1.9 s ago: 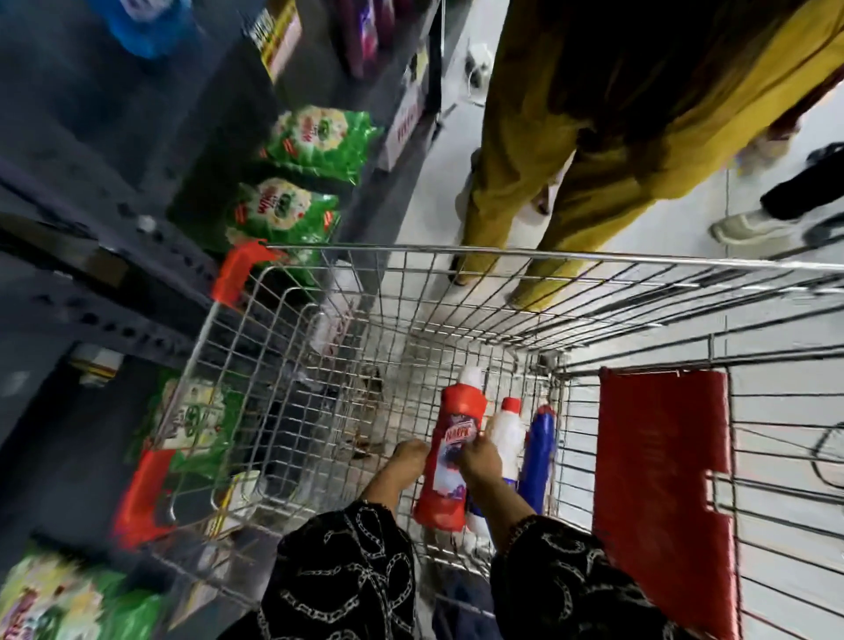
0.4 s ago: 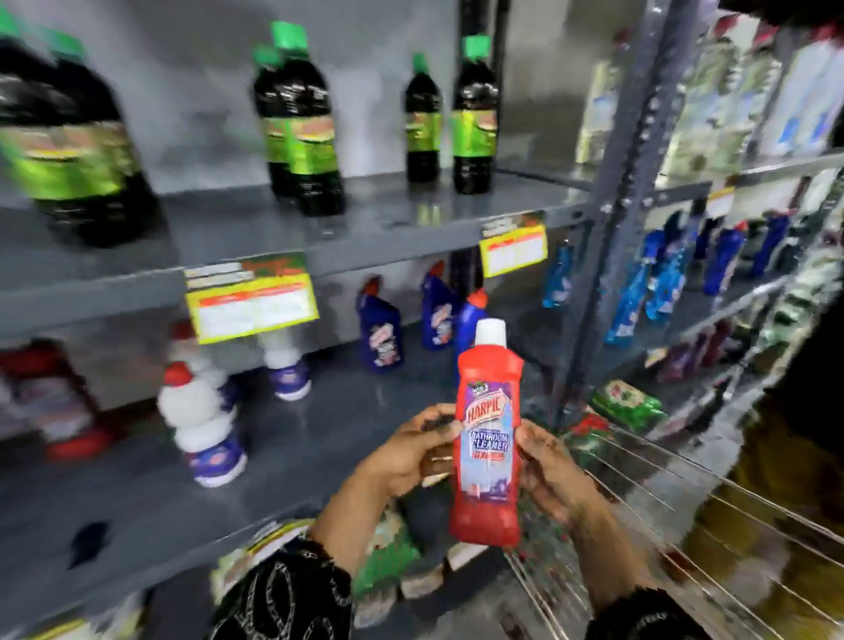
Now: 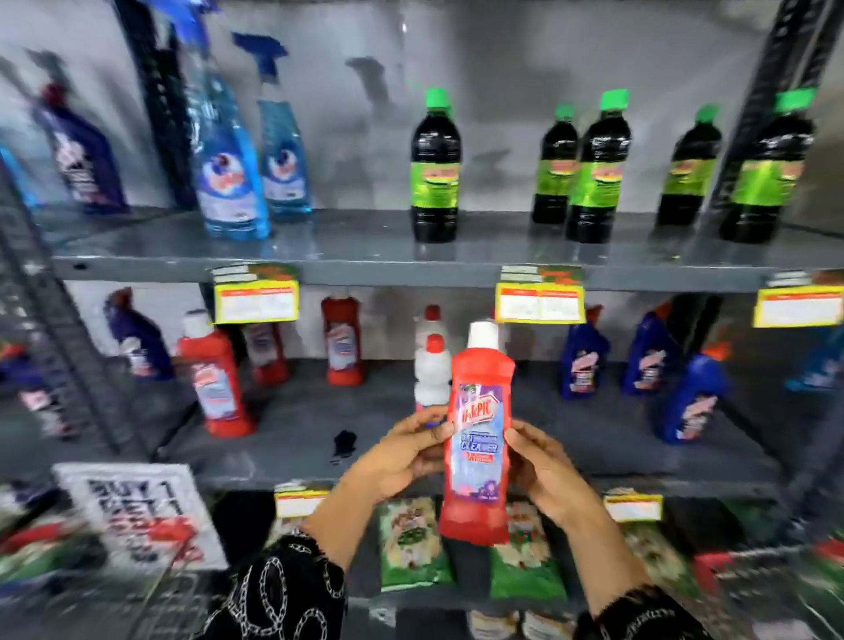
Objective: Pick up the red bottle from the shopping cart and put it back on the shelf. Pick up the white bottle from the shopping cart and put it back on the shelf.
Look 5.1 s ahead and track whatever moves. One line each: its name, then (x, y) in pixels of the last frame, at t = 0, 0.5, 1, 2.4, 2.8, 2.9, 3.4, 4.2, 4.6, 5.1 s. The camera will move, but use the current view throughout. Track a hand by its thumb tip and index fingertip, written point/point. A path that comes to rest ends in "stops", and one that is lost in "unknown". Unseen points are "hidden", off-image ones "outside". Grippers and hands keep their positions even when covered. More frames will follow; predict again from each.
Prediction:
red Harpic bottle with white cap: (477, 439) (327, 389) (328, 375) hidden hidden hidden hidden hidden (383, 374) (383, 374)
white bottle with red cap and blue label: outside outside outside outside outside outside outside outside (705, 515) (545, 396)
left hand: (452, 434)/(460, 419) (316, 396)/(321, 374) (320, 385)/(327, 365) outside outside outside outside outside (637, 554)/(637, 553) (536, 450)/(527, 430)
right hand: (497, 437)/(487, 428) (353, 394)/(345, 384) (353, 384)/(352, 373) outside outside outside outside outside (703, 485)/(693, 488) (534, 395)/(541, 387)

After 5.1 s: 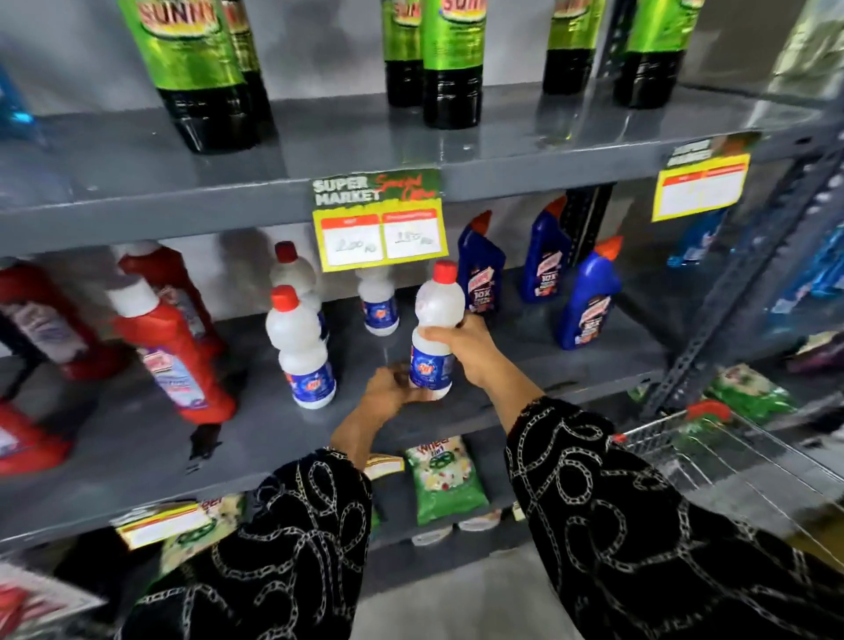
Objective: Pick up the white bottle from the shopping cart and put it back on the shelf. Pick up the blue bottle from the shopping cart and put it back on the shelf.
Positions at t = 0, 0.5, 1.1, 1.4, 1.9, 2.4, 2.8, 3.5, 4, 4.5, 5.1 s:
white bottle with red cap and blue label: (435, 333) (421, 326) stops
blue Harpic bottle with orange cap: outside outside outside outside outside outside outside (745, 492) (533, 337) (514, 313) (519, 314)
left hand: (432, 396)/(422, 372) (413, 382)/(407, 373) (628, 437)/(627, 442) (777, 562)/(767, 544) outside outside outside (723, 458)/(720, 461) (517, 335)/(518, 326) (503, 318)/(494, 303) (400, 400)/(412, 395)
right hand: (419, 337)/(429, 324) (403, 337)/(423, 318) (651, 380)/(644, 381) (833, 563)/(811, 567) outside outside outside (791, 509)/(760, 504) (555, 348)/(549, 339) (539, 321)/(541, 303) (417, 391)/(442, 360)

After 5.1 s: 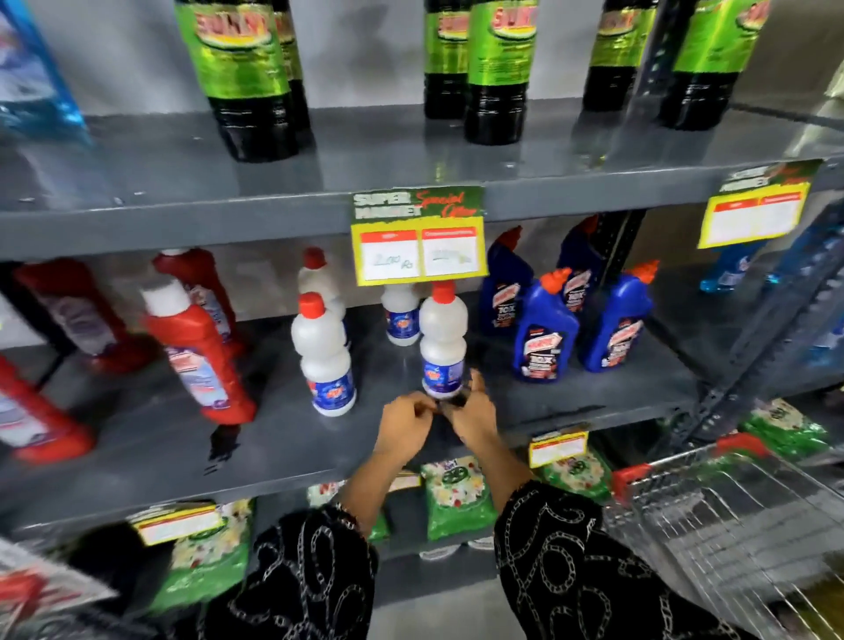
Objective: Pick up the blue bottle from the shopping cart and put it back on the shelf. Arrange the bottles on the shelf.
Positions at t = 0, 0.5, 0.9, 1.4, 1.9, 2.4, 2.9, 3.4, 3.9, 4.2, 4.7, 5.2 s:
red Harpic bottle with white cap: (199, 359) (206, 360) (205, 358) (205, 357) (189, 356) (180, 357) stops
white bottle with red cap and blue label: (443, 342) (422, 340) (418, 338) (418, 334) (416, 336) (417, 336) (417, 336) (418, 339) stops
left hand: (422, 414)/(434, 409) (263, 429)/(209, 436) (265, 411)/(202, 422) (264, 408)/(203, 425) (251, 407)/(197, 425) (243, 407)/(186, 421) (246, 408)/(189, 425) (259, 418)/(199, 441) (449, 406)/(442, 415) (512, 392)/(504, 355) (519, 396)/(499, 350) (503, 370)/(495, 333)
right hand: (440, 405)/(466, 376) (400, 394)/(452, 356) (401, 391)/(451, 352) (393, 383)/(452, 354) (395, 386)/(444, 360) (395, 387)/(442, 365) (398, 386)/(443, 369) (392, 392)/(444, 372) (521, 385)/(515, 379) (554, 392)/(573, 362) (557, 387)/(564, 354) (544, 353)/(563, 325)

